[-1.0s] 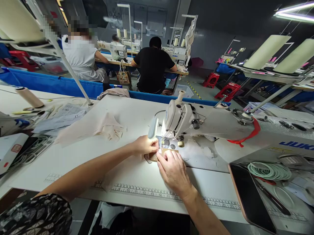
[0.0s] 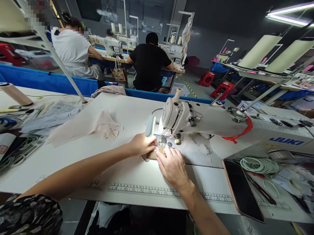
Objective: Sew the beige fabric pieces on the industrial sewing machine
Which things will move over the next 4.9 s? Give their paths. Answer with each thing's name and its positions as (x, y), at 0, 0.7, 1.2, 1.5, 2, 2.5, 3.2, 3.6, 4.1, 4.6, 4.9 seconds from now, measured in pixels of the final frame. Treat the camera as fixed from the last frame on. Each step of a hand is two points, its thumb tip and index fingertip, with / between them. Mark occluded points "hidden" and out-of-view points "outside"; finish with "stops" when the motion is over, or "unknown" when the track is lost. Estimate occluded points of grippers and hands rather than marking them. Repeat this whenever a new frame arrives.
sheer beige fabric strip: (146, 150) (139, 149) (136, 144) (134, 145) (133, 144) (134, 141) (122, 165) (99, 164) (100, 151) stops
sheer beige fabric strip: hidden hidden hidden hidden hidden hidden hidden hidden (101, 126) (123, 153) (137, 160)
small white mesh piece: (154, 152) (154, 147) (156, 143) (156, 143) (156, 143) (154, 141) (148, 152) (149, 154) (153, 153) (152, 156) (151, 155)
left hand: (153, 146)/(153, 147) (155, 153)/(155, 150) (156, 150)/(157, 147) (156, 150)/(157, 148) (156, 149)/(157, 147) (152, 142)/(153, 141) (131, 141)/(129, 145) (113, 137)/(114, 137) (100, 107)/(105, 110) (143, 145)/(138, 148) (155, 149)/(153, 151)
right hand: (159, 156)/(156, 151) (168, 150)/(163, 145) (169, 151)/(165, 147) (170, 141)/(169, 146) (171, 138)/(173, 149) (171, 143)/(170, 148) (154, 148)/(153, 152) (157, 149)/(156, 154) (169, 153)/(164, 152) (156, 160)/(155, 153) (157, 159)/(155, 151)

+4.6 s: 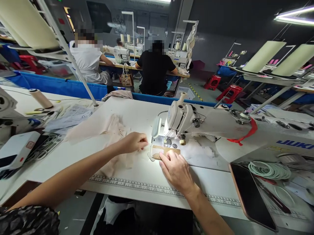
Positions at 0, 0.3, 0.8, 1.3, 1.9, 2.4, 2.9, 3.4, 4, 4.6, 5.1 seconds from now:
sheer beige fabric strip: (111, 164) (111, 164) (111, 164) (111, 164) (111, 164) (111, 164) (111, 164) (111, 164) (111, 164) (112, 163) (74, 224)
sheer beige fabric strip: (132, 151) (143, 159) (145, 160) (145, 160) (142, 151) (142, 148) (142, 147) (141, 144) (140, 143) (136, 155) (135, 228)
small white mesh piece: (158, 155) (157, 155) (160, 154) (159, 154) (161, 152) (162, 146) (162, 145) (162, 144) (162, 143) (135, 153) (101, 225)
left hand: (149, 144)/(145, 147) (161, 149)/(159, 151) (161, 150)/(158, 151) (161, 149)/(159, 151) (155, 160)/(162, 157) (161, 154)/(160, 154) (161, 154)/(161, 153) (160, 154)/(161, 151) (161, 151)/(164, 148) (144, 144)/(139, 146) (93, 215)/(85, 222)
right hand: (162, 160)/(160, 153) (163, 159)/(161, 151) (167, 159)/(163, 154) (166, 158)/(162, 151) (165, 158)/(162, 153) (176, 153)/(171, 148) (175, 154)/(171, 150) (179, 140)/(180, 148) (178, 141)/(179, 149) (125, 199)/(134, 163) (157, 218)/(155, 226)

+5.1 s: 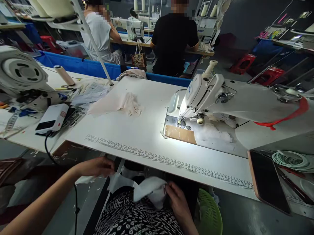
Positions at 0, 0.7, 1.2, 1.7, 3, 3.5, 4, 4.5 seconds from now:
small white mesh piece: hidden hidden (213, 134) (170, 130) stops
left hand: (114, 173)/(108, 177) (150, 196)/(155, 197) (214, 135)/(210, 133) (164, 128)/(163, 131) (172, 125)/(168, 128) stops
right hand: (166, 184)/(163, 191) (216, 149)/(211, 149) (221, 139)/(220, 142) (215, 141)/(214, 144) (175, 137)/(175, 137) (177, 137)/(174, 134) (180, 137)/(176, 132) (177, 137)/(174, 129)

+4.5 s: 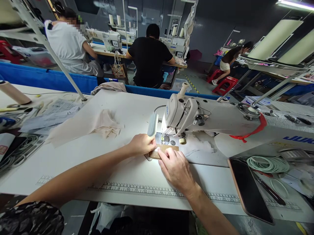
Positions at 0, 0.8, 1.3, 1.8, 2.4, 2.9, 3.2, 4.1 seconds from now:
small white mesh piece: (156, 152) (157, 151) (159, 143) (159, 142) (159, 141) (155, 140) (153, 139) hidden
sheer beige fabric strip: (145, 149) (134, 149) (137, 144) (136, 144) (138, 141) (134, 147) (131, 150) (115, 183)
left hand: (154, 145)/(152, 148) (155, 159)/(157, 155) (159, 149)/(160, 147) (159, 149)/(158, 149) (159, 147)/(158, 147) unknown
right hand: (161, 158)/(158, 149) (160, 157)/(158, 150) (172, 149)/(170, 144) (175, 141)/(173, 145) (176, 138)/(177, 146) (174, 143)/(173, 148) (161, 151)/(161, 153) unknown

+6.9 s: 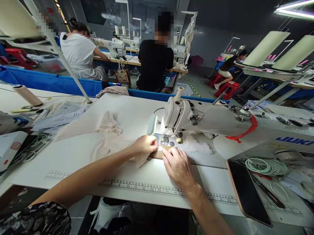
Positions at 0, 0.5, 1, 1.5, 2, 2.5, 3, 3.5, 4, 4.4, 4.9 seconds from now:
small white mesh piece: (157, 151) (159, 150) (157, 146) (158, 144) (158, 142) (159, 141) (153, 142) (115, 206) (118, 214) hidden hidden
sheer beige fabric strip: (103, 148) (103, 148) (103, 148) (103, 148) (103, 148) (103, 148) (103, 148) (92, 192) (98, 220) hidden hidden
sheer beige fabric strip: (141, 157) (135, 151) (133, 150) (135, 147) (135, 145) (135, 144) (135, 144) (137, 192) (141, 211) hidden hidden
left hand: (156, 147)/(154, 149) (156, 157)/(160, 157) (158, 156)/(158, 154) (159, 151)/(157, 151) (158, 152)/(156, 152) (158, 149)/(157, 149) (151, 136)/(154, 135) (115, 173)/(106, 176) (100, 213)/(95, 216) outside (186, 149)/(189, 146)
right hand: (165, 155)/(161, 149) (163, 156)/(160, 151) (171, 150)/(166, 144) (171, 152)/(168, 147) (176, 138)/(176, 146) (174, 137)/(177, 149) (170, 145)/(168, 148) (137, 216)/(131, 216) (152, 216)/(153, 220) (190, 184)/(183, 185) (199, 148)/(199, 146)

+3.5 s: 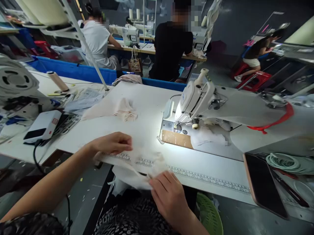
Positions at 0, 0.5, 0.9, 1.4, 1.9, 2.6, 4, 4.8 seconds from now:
small white mesh piece: (133, 176) (132, 187) hidden hidden hidden hidden hidden hidden
sheer beige fabric strip: (114, 163) (115, 188) hidden hidden hidden hidden hidden hidden
sheer beige fabric strip: (151, 168) (151, 188) hidden hidden hidden hidden hidden hidden
small white mesh piece: hidden hidden hidden (208, 133) (209, 131) (157, 131) hidden (168, 136)
sheer beige fabric strip: hidden hidden hidden hidden hidden hidden (134, 121) (152, 134)
left hand: (133, 150)/(125, 152) (118, 183)/(113, 185) (133, 206)/(138, 202) (200, 139)/(202, 136) (201, 133)/(201, 131) (157, 127)/(156, 130) (144, 120)/(142, 121) (171, 133)/(167, 134)
right hand: (152, 186)/(146, 186) (161, 194)/(161, 197) (203, 168)/(195, 169) (214, 139)/(213, 137) (215, 137)/(214, 139) (214, 141)/(211, 143) (196, 143)/(190, 140) (173, 142)/(172, 144)

